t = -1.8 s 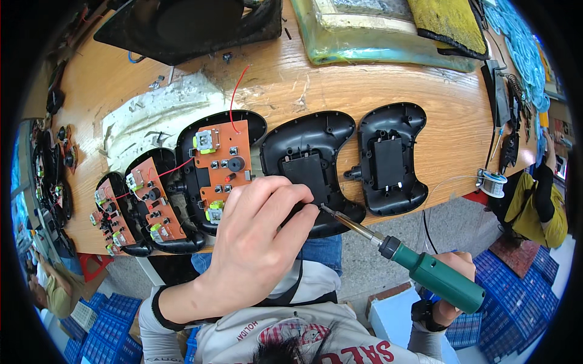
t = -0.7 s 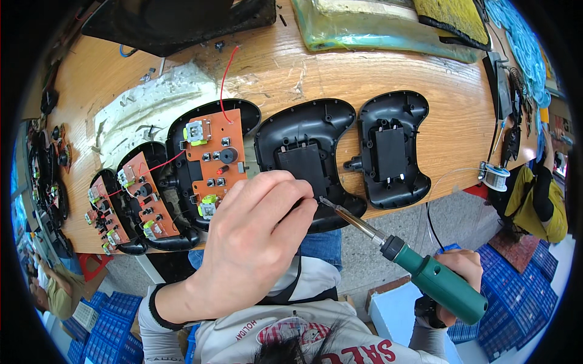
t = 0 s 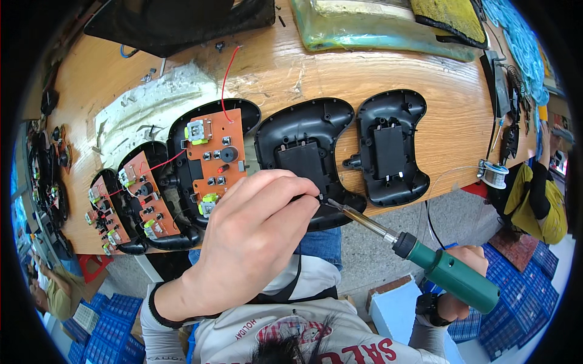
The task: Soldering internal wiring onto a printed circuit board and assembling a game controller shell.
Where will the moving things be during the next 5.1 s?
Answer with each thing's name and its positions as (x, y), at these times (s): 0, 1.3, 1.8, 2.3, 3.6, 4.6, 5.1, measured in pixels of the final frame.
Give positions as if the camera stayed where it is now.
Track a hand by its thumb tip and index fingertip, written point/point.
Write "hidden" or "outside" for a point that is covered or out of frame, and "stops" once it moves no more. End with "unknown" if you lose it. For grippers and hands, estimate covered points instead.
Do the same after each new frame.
green soldering gun: (444, 268) (425, 279) (426, 277) (425, 277) (457, 260) (479, 239) (455, 249)
right hand: (448, 327)/(443, 257) (427, 339)/(429, 268) (419, 319)/(428, 264) (418, 317)/(427, 264) (460, 315)/(449, 255) (496, 280)/(437, 257) (480, 292)/(399, 270)

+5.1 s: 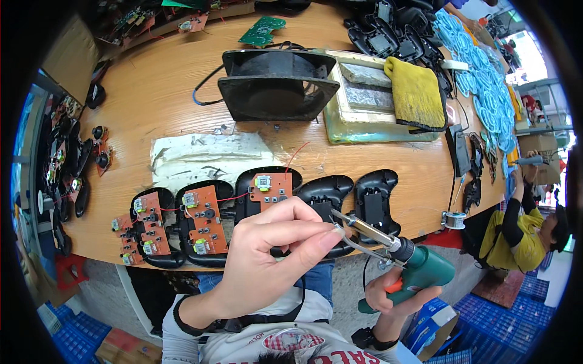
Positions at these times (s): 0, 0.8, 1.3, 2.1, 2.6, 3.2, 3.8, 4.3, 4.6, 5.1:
green soldering gun: (421, 265) (411, 266) (395, 269) (391, 273) (390, 270) (389, 274) (389, 273) (399, 256) (406, 251) (421, 241)
left hand: (330, 242)/(338, 227) (313, 234)/(320, 225) (282, 222)/(298, 217) (335, 272)/(337, 256) (330, 267)/(339, 253) (331, 270)/(334, 258) (325, 268)/(336, 258) (333, 273)/(341, 260) (339, 273)/(341, 256) (326, 245)/(331, 234)
right hand: (448, 294)/(383, 281) (437, 300)/(368, 283) (416, 304)/(351, 300) (411, 316)/(340, 275) (409, 311)/(336, 277) (407, 313)/(335, 277) (403, 316)/(334, 274) (424, 285)/(350, 281) (429, 278)/(361, 264) (433, 252)/(403, 265)

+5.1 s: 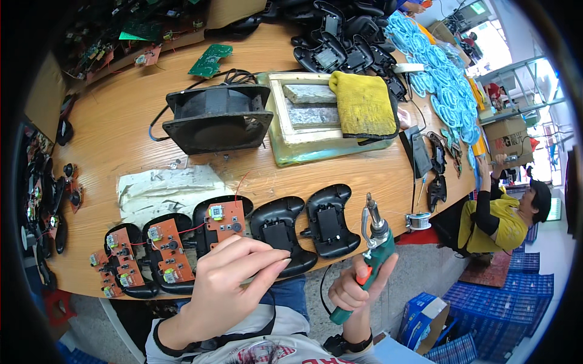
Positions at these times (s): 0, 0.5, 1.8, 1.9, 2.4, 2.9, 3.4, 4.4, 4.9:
green soldering gun: (381, 248) (374, 245) (362, 275) stops
red wire: (238, 187) (238, 187) (262, 227) (263, 227) (263, 227) (263, 227) (263, 226) hidden hidden
left hand: (280, 265)/(282, 254) (273, 258)/(274, 250) (250, 238)/(251, 229) stops
right hand: (397, 256)/(363, 274) (389, 249)/(364, 272) (379, 295)/(355, 281) (373, 308)/(354, 278) (362, 311)/(354, 275) (356, 314)/(353, 276) (354, 311)/(355, 275) (367, 312)/(359, 280) (359, 313)/(359, 279)

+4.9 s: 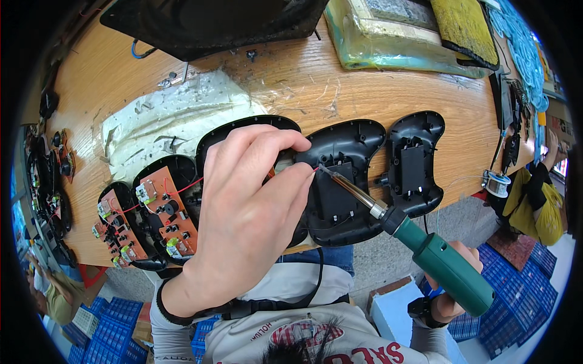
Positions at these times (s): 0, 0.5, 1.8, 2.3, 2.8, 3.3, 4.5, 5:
green soldering gun: (437, 257) (436, 257) (444, 251) (441, 253) (442, 254) (471, 241) (478, 211) (482, 214)
red wire: hidden (314, 169) (314, 171) (312, 171) (314, 171) (314, 171) (312, 171) (304, 178)
right hand: (429, 319)/(431, 254) (430, 317)/(433, 254) (452, 310)/(427, 258) (441, 318)/(432, 256) (444, 324)/(429, 258) (479, 280)/(452, 242) (504, 234)/(444, 240) (502, 234)/(448, 243)

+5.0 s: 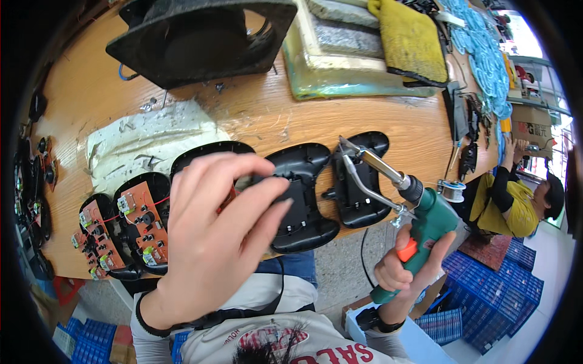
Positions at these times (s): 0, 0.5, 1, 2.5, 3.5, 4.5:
green soldering gun: (433, 217) (424, 239) (423, 235) (421, 236) (416, 235) (417, 233)
left hand: (268, 210)/(275, 189) (378, 282)/(381, 255) (380, 282)/(377, 259) (367, 268)/(368, 250) (363, 265)/(352, 241) (367, 267)/(362, 247)
right hand: (457, 233)/(399, 245) (446, 257)/(380, 269) (443, 255)/(375, 274) (443, 263)/(373, 267) (437, 268)/(345, 242) (435, 259)/(359, 265)

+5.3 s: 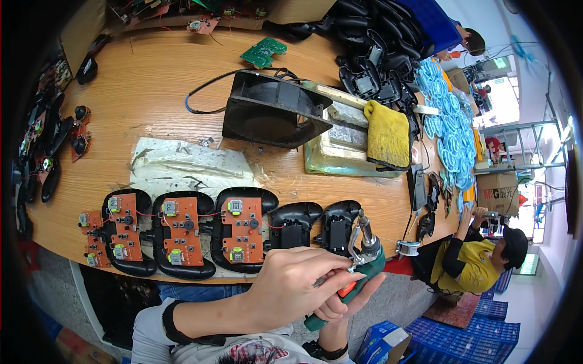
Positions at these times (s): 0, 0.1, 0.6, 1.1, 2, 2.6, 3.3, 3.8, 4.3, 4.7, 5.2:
green soldering gun: (372, 260) (371, 260) (423, 261) (393, 245) (352, 242) (370, 241) (378, 233) (380, 233) (381, 234) (388, 244) (378, 293)
black controller shell: (293, 231) (293, 231) (293, 231) (294, 237) (221, 228) stops
black controller shell: (339, 230) (339, 230) (339, 230) (342, 232) (281, 226) stops
orange circuit board: hidden hidden hidden hidden hidden (201, 22) (178, 211) (170, 200) (212, 234) (210, 228) (210, 228)
black controller shell with circuit board: (242, 229) (242, 229) (242, 229) (228, 222) (169, 206) (162, 218) stops
black controller shell with circuit board: (181, 231) (181, 231) (181, 231) (176, 231) (110, 210) (114, 219) stops
black controller shell with circuit board: (125, 228) (125, 228) (125, 228) (125, 228) (75, 217) stops
left hand: (348, 276)/(345, 264) (348, 275)/(343, 262) (205, 234)/(214, 213) (282, 283)/(310, 245) (187, 245)/(191, 214) (197, 26)/(200, 20) (186, 251)/(190, 246) (171, 237)/(180, 238) (234, 288)/(238, 282) (257, 275)/(265, 267) (265, 254)/(271, 248)
right hand: (386, 278)/(330, 266) (384, 278)/(328, 265) (422, 280)/(404, 261) (402, 261)/(374, 230) (361, 261)/(327, 223) (375, 260)/(344, 252) (384, 252)/(354, 248) (385, 254)/(354, 247) (385, 255)/(355, 246) (396, 269)/(364, 251) (395, 312)/(357, 301)

